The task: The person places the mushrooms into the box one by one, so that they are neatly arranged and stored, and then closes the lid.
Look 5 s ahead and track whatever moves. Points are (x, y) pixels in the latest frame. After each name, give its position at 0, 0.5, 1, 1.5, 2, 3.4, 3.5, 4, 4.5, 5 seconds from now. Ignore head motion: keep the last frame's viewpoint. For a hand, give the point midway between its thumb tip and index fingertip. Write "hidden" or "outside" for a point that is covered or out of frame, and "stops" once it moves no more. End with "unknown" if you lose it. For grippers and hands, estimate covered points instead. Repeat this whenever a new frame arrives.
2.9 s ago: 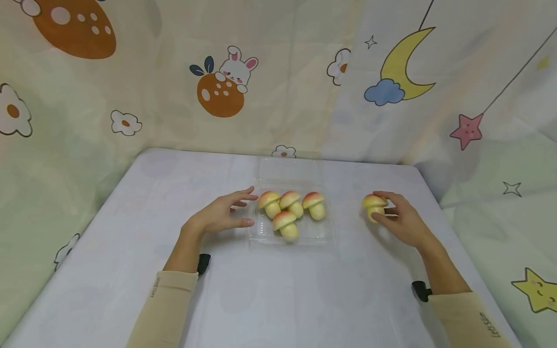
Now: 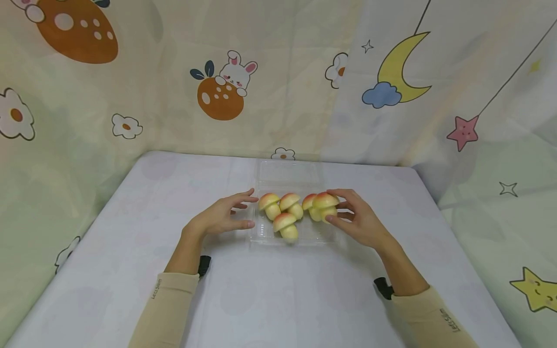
yellow toy mushroom with red-tinted cap: (326, 206) (321, 209) (315, 216) (311, 222) (309, 222) (309, 228) stops
right hand: (330, 207) (324, 211) (317, 218) (312, 223) (310, 225) (316, 214) (320, 207) (327, 176) (326, 171) (334, 161)

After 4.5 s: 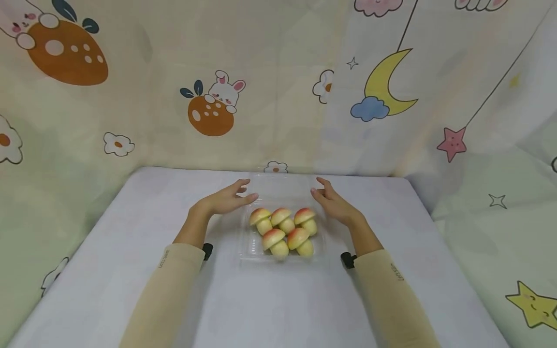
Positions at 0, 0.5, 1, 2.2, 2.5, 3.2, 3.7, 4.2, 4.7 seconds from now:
left hand: (254, 188) (249, 172) (241, 155) (240, 237) (239, 247) (239, 256) stops
right hand: (316, 184) (323, 174) (339, 160) (337, 234) (333, 256) (328, 266) (329, 266) (329, 265) (327, 262)

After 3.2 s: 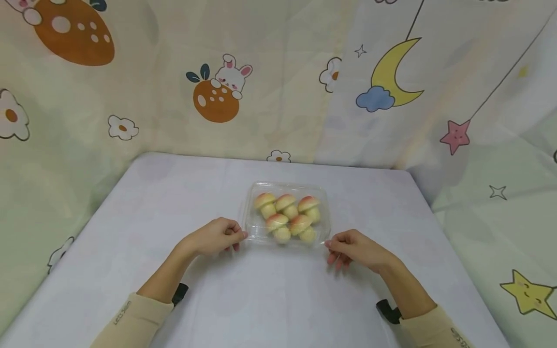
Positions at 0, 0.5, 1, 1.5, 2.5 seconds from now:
left hand: (243, 241) (243, 244) (244, 244) (243, 241) (250, 233)
right hand: (330, 252) (331, 252) (332, 252) (329, 248) (325, 236)

